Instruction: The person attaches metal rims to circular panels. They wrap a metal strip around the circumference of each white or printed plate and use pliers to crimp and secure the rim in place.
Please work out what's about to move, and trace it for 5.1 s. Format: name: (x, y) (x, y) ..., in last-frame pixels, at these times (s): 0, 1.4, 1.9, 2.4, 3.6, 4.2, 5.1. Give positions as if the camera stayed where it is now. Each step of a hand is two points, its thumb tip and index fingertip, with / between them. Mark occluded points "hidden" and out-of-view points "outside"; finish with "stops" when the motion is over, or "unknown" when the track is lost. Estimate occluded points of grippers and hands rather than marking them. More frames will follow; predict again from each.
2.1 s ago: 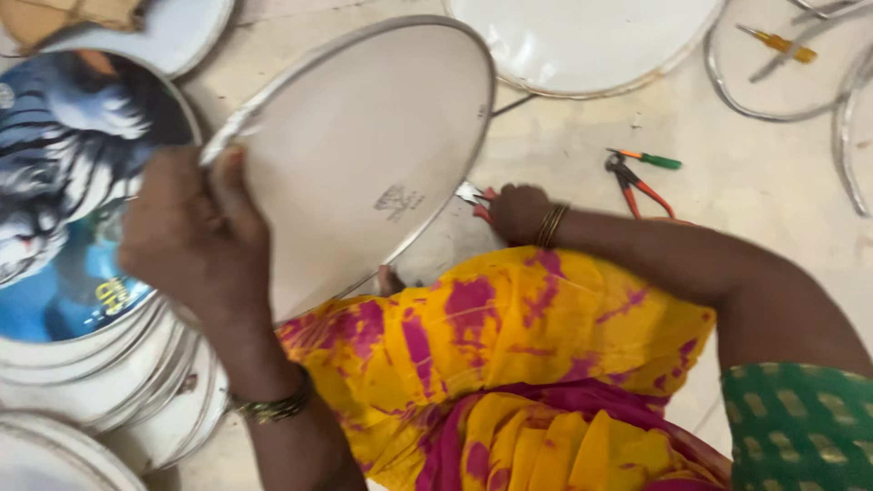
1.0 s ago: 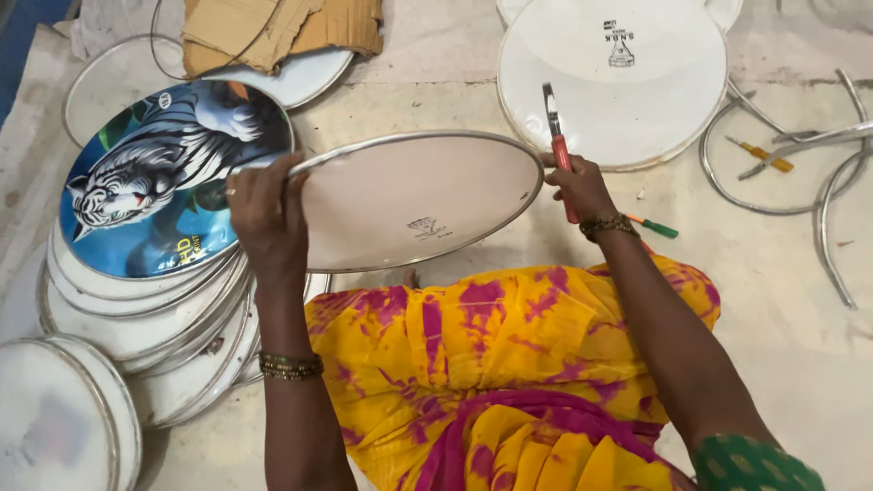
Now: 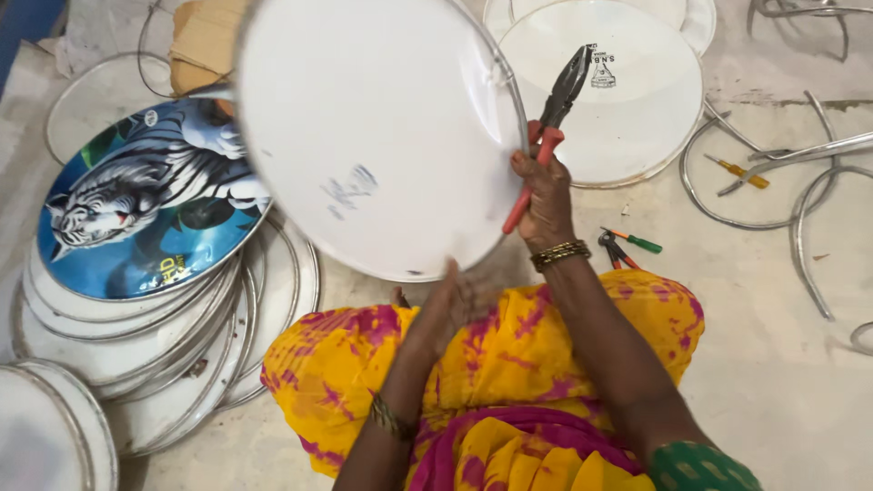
translucent white drumhead with metal rim: (379, 130) (223, 223) (238, 236) (252, 236) (259, 236) (283, 229) (393, 189)
large red-handled combination pliers: (550, 132) (446, 260) (453, 262) (449, 270) (447, 277) (449, 276) (466, 285)
left hand: (450, 268)/(492, 276) (175, 310)/(216, 323) (182, 304)/(222, 324) (207, 299)/(238, 323) (201, 291)/(236, 317) (225, 291)/(252, 322) (280, 252)/(296, 263)
right hand: (515, 158)/(521, 143) (458, 285)/(460, 295) (459, 287)/(452, 286) (453, 277)/(454, 296) (458, 285)/(455, 304) (467, 283)/(465, 307) (470, 304)/(459, 304)

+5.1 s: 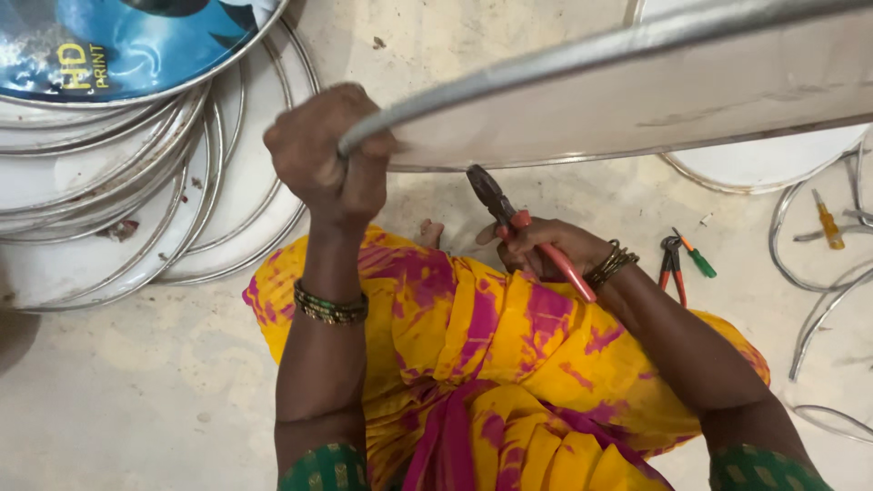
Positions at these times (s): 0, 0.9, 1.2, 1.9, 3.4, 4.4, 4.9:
translucent white drumhead with metal rim: (628, 98) (651, 78) (622, 49) (443, 42) (482, 64) (561, 64) (588, 75)
large red-handled combination pliers: (516, 222) (515, 222) (503, 219) (509, 207) (520, 199) (522, 211) (523, 224)
left hand: (389, 118)/(379, 136) (382, 19)/(379, 49) outside/(397, 39) (211, 13)/(247, 29) (366, 65)/(368, 101) (386, 61)/(379, 74) (380, 41)/(374, 35)
right hand: (515, 247)/(497, 239) (513, 249)/(503, 230) (502, 246)/(507, 221) (515, 230)/(495, 219) (521, 212)/(507, 209) (525, 244)/(495, 221) (524, 255)/(497, 230)

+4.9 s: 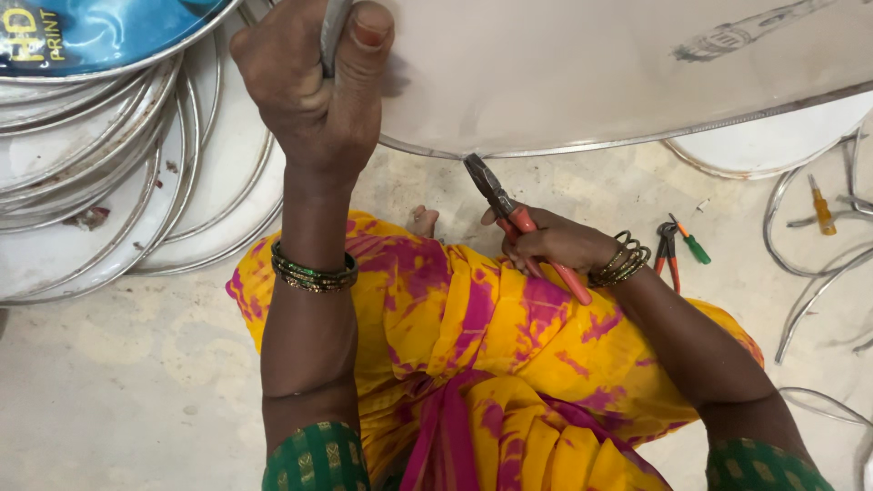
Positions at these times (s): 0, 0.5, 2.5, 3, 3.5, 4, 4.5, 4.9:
translucent white drumhead with metal rim: (600, 65) (608, 67) hidden (501, 44) (467, 41) (442, 42) (401, 35) (395, 24)
large red-handled combination pliers: (514, 218) (510, 219) (603, 171) (735, 159) (662, 170) (662, 104) (622, 28) (621, 19)
left hand: (379, 20)/(369, 14) outside unknown
right hand: (515, 250)/(487, 224) (509, 254)/(490, 218) (590, 193)/(592, 155) (722, 180)/(707, 154) (634, 213)/(643, 170) (643, 157)/(651, 120) (592, 72)/(608, 53) (595, 72)/(623, 34)

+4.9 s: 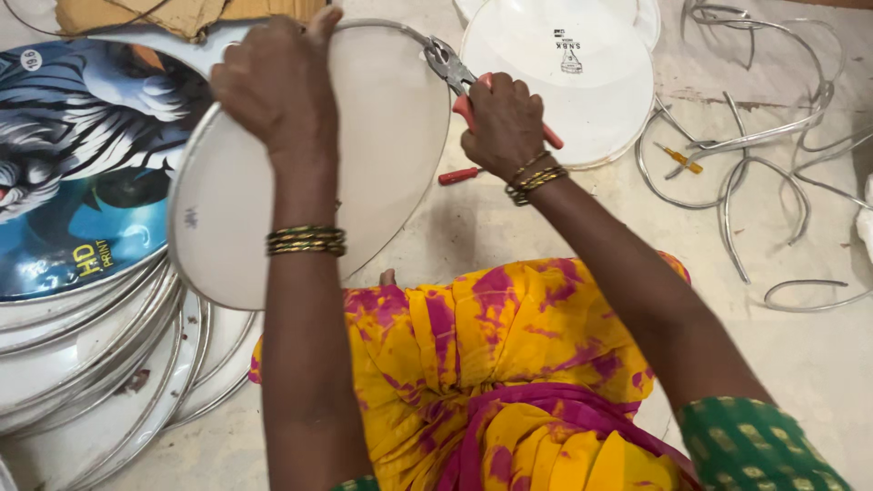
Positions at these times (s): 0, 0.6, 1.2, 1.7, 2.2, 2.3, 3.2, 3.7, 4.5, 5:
translucent white drumhead with metal rim: (321, 164) (314, 192) (315, 204) (325, 211) (309, 66) (307, 79) (322, 105) (316, 111) (317, 117) (317, 121)
large red-handled combination pliers: (473, 93) (513, 135) (511, 160) (526, 218) (483, 204) (475, 210) (489, 270) (517, 254) (457, 292) (445, 270)
left hand: (334, 17)/(287, 54) (277, 124)/(226, 158) (258, 134)/(210, 173) (257, 101)/(235, 133) (308, 40)/outside (303, 62)/(191, 11) (282, 66)/(193, 16) (281, 69)/(200, 23) (284, 111)/(192, 58) (287, 117)/(198, 61)
right hand: (476, 130)/(481, 100) (536, 175)/(522, 145) (552, 216)/(548, 190) (558, 281)/(546, 241) (480, 255)/(488, 232) (471, 258)/(481, 235) (492, 288)/(488, 287) (540, 260)/(525, 270) (503, 354)/(451, 351) (500, 325)/(442, 325)

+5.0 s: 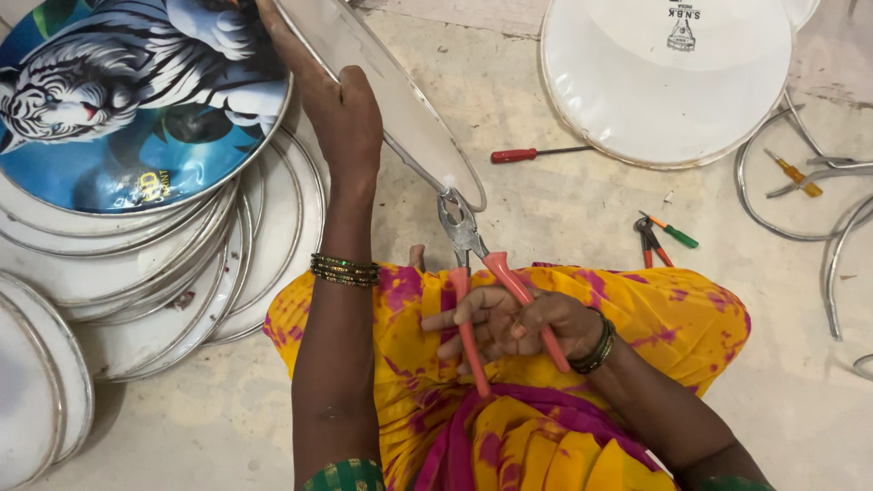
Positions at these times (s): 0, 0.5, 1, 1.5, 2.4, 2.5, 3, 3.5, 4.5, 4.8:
translucent white drumhead with metal rim: (375, 85) (377, 84) (383, 83) (413, 71) (369, 17) (366, 18) (364, 56) (385, 49) (441, 4) outside
large red-handled combination pliers: (475, 265) (474, 264) (466, 260) (469, 233) (464, 254) (458, 252) (440, 237) (451, 211) (471, 172) (459, 219)
left hand: (348, 77)/(265, 12) (352, 83)/(270, 12) (368, 61)/(295, 20) (380, 30)/outside outside outside outside (365, 33)/outside outside outside
right hand: (519, 335)/(460, 319) (520, 330)/(464, 320) (482, 287)/(433, 269) (489, 268)/(442, 239) (485, 305)/(427, 260) (481, 302)/(423, 249) (461, 283)/(408, 229) (464, 233)/(430, 218) (480, 206)/(451, 179) (463, 245)/(430, 216)

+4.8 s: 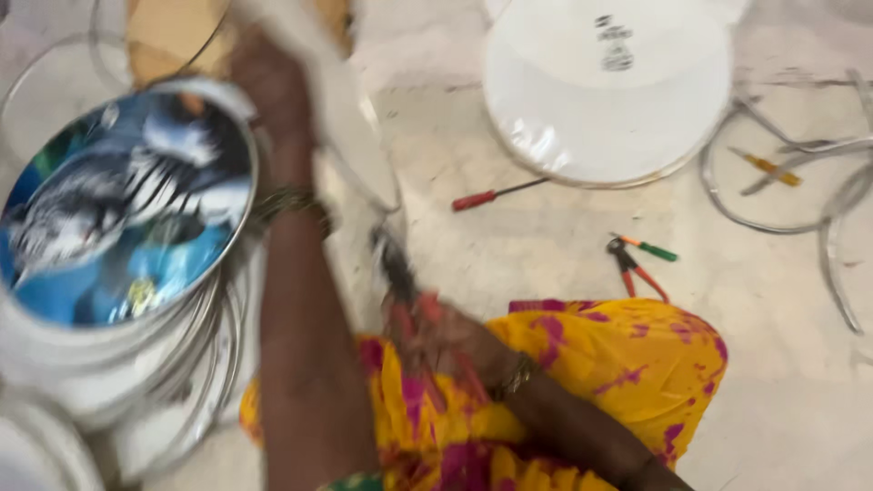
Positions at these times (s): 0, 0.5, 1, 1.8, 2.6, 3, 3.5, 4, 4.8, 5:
translucent white drumhead with metal rim: (321, 89) (292, 84) (287, 147) (324, 126) (289, 93) (282, 124) (278, 137) (273, 145) (295, 143) (316, 126)
large red-handled combination pliers: (412, 300) (394, 321) (377, 314) (391, 272) (409, 309) (384, 330) (396, 362) (366, 311) (380, 290) (371, 251)
left hand: (282, 31)/(266, 9) (292, 127)/(233, 101) (264, 174)/(223, 149) (270, 80)/(254, 79) (265, 68)/(208, 53) (258, 137)/(229, 111) (254, 154)/(221, 129) (247, 161)/(214, 136) (264, 128)/(221, 112) (272, 67)/(248, 60)
right hand: (418, 328)/(385, 301) (397, 355)/(377, 334) (392, 349)/(357, 320) (395, 291)/(373, 287) (417, 346)/(379, 326) (404, 366)/(365, 337) (426, 404)/(365, 364) (386, 342)/(346, 322) (380, 294)/(368, 300) (376, 261)/(353, 265)

